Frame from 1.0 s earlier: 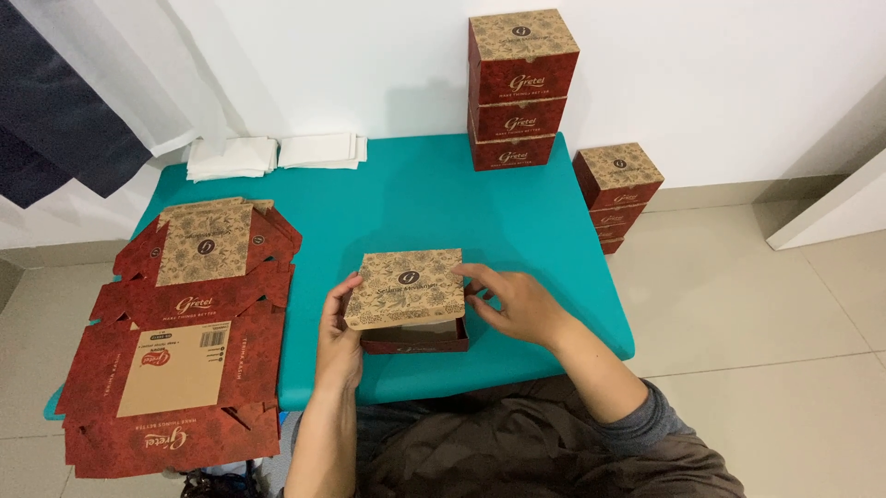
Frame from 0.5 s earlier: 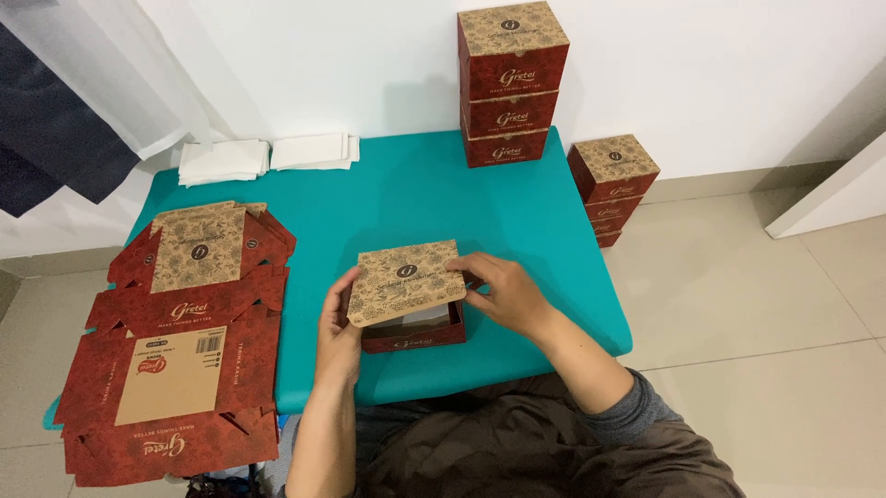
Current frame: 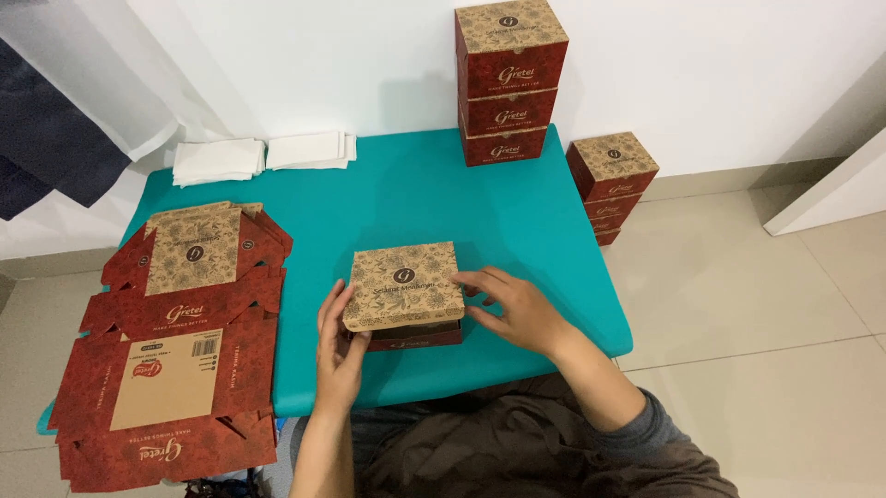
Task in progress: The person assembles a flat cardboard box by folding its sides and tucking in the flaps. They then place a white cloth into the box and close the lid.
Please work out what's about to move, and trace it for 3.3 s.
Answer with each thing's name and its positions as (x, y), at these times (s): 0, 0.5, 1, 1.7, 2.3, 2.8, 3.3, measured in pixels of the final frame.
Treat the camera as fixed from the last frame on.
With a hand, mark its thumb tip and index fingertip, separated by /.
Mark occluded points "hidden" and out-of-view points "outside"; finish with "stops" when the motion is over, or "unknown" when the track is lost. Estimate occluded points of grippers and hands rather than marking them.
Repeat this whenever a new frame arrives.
red cardboard box with tan patterned lid: (404, 293) (406, 289) (403, 290) (404, 291) (405, 291) (415, 281) (510, 97)
left hand: (366, 328)/(354, 286) (359, 329)/(374, 308) (353, 327)/(373, 314) (355, 329)/(373, 321) (370, 323)/(348, 282) (393, 325)/(360, 278) (494, 137)/(441, 86)
right hand: (471, 308)/(454, 279) (456, 318)/(437, 302) (453, 322)/(436, 310) (443, 328)/(433, 316) (455, 312)/(467, 264) (449, 315)/(468, 255) (554, 133)/(577, 78)

